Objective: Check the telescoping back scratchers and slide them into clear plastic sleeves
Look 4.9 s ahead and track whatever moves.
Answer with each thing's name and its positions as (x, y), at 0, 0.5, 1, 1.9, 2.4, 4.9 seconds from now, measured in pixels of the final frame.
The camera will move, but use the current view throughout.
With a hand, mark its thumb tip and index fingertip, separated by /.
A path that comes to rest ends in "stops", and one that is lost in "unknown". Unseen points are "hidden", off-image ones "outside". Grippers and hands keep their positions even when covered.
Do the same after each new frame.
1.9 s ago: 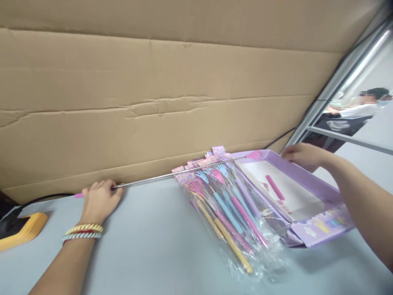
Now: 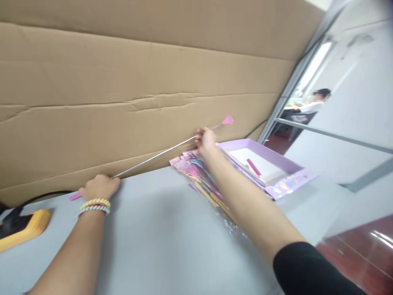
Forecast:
pink telescoping back scratcher: (157, 156) (169, 157) (170, 149) (206, 144) (227, 154) (165, 268)
left hand: (118, 181)/(112, 186) (138, 177)/(130, 174) (136, 170)/(128, 170) (150, 221)/(128, 203) outside/(146, 287) outside
right hand: (202, 131)/(203, 130) (177, 147)/(182, 146) (167, 148)/(170, 148) (172, 160)/(174, 163) (183, 166)/(180, 172) (193, 169)/(183, 179)

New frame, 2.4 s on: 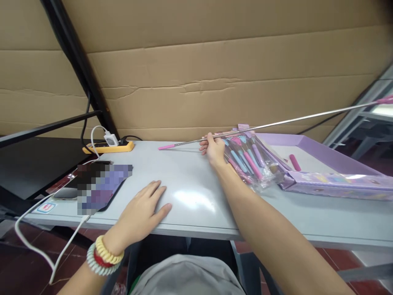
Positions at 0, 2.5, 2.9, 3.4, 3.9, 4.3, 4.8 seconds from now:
pink telescoping back scratcher: (249, 129) (176, 162) (173, 148) (174, 160) stops
clear plastic sleeve: hidden hidden hidden (288, 162) (250, 148) (214, 133) (205, 156)
left hand: (168, 205)/(165, 188) (167, 175)/(154, 186) (173, 154)/(165, 162) (179, 163)/(168, 170) unknown
right hand: (208, 133)/(204, 138) (207, 121)/(200, 129) (269, 135)/(267, 138) (280, 161)/(283, 164) unknown

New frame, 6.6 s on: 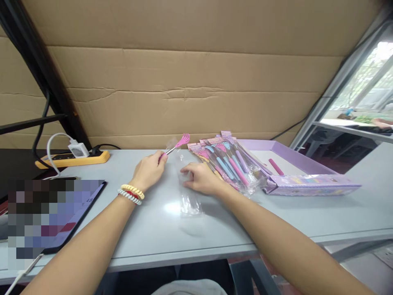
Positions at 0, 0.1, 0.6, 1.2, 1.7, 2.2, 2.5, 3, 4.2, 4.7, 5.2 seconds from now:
pink telescoping back scratcher: (166, 153) (166, 153) (175, 167) (171, 168) (175, 168) (174, 167) (175, 166) (173, 165) (170, 165) (174, 164) (186, 166)
clear plastic sleeve: (186, 179) (191, 166) (226, 138) (213, 151) (216, 150) (210, 146) (205, 149) (211, 145) (211, 147) (203, 147) (210, 144)
left hand: (165, 155)/(164, 159) (165, 156)/(165, 160) (178, 166)/(176, 173) (177, 167)/(179, 166) (183, 167)/(182, 168) (182, 165)/(180, 167) (182, 164)/(180, 166) (180, 163)/(179, 165) (177, 163)/(177, 170) (178, 161)/(180, 166) (181, 165)/(176, 164)
right hand: (185, 185)/(180, 173) (190, 173)/(186, 164) (213, 145)/(222, 137) (221, 140)/(218, 139) (235, 139)/(220, 137) (226, 133)/(213, 132) (218, 136)/(209, 133) (210, 142)/(206, 139) (209, 146)/(203, 144) (197, 147)/(192, 149) (202, 144)/(202, 142)

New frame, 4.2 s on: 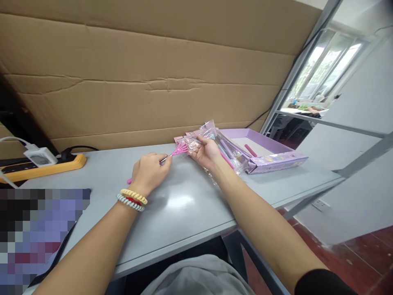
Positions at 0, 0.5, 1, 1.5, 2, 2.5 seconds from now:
pink telescoping back scratcher: (161, 161) (166, 159) (179, 160) (181, 154) (180, 150) (171, 164)
clear plastic sleeve: (200, 138) (193, 139) (200, 136) (203, 135) (192, 139) (178, 152)
left hand: (169, 158)/(169, 165) (171, 156)/(171, 161) (173, 160)/(167, 159) (172, 164)/(165, 173) (174, 159)/(167, 152) (170, 172)/(162, 183)
right hand: (197, 138)/(192, 136) (187, 140)/(183, 141) (191, 136)/(191, 134) (193, 137)/(194, 134) (180, 143)/(180, 145) (164, 168)/(168, 169)

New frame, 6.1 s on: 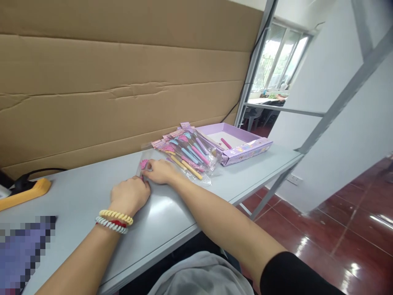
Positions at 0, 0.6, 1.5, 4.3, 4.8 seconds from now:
pink telescoping back scratcher: (141, 179) (150, 160) (159, 152) (153, 172) (153, 172)
clear plastic sleeve: (144, 164) (156, 145) (160, 149) (155, 169) (155, 169)
left hand: (145, 183)/(138, 186) (148, 168)/(141, 172) (149, 164)/(142, 170) unknown
right hand: (142, 171)/(148, 170) (139, 155)/(147, 166) (155, 146)/(155, 151) unknown

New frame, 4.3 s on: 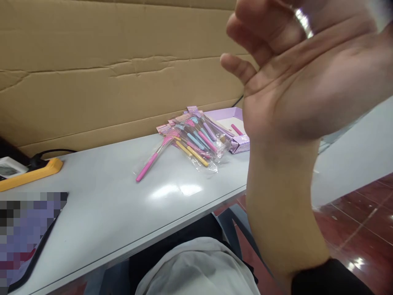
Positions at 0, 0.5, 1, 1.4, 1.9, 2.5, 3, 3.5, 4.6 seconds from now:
pink telescoping back scratcher: (155, 156) (155, 156) (155, 156) (159, 154) (155, 140) (157, 142) (166, 133) stops
clear plastic sleeve: (157, 153) (157, 153) (157, 153) (162, 149) (166, 120) (172, 124) (176, 127) stops

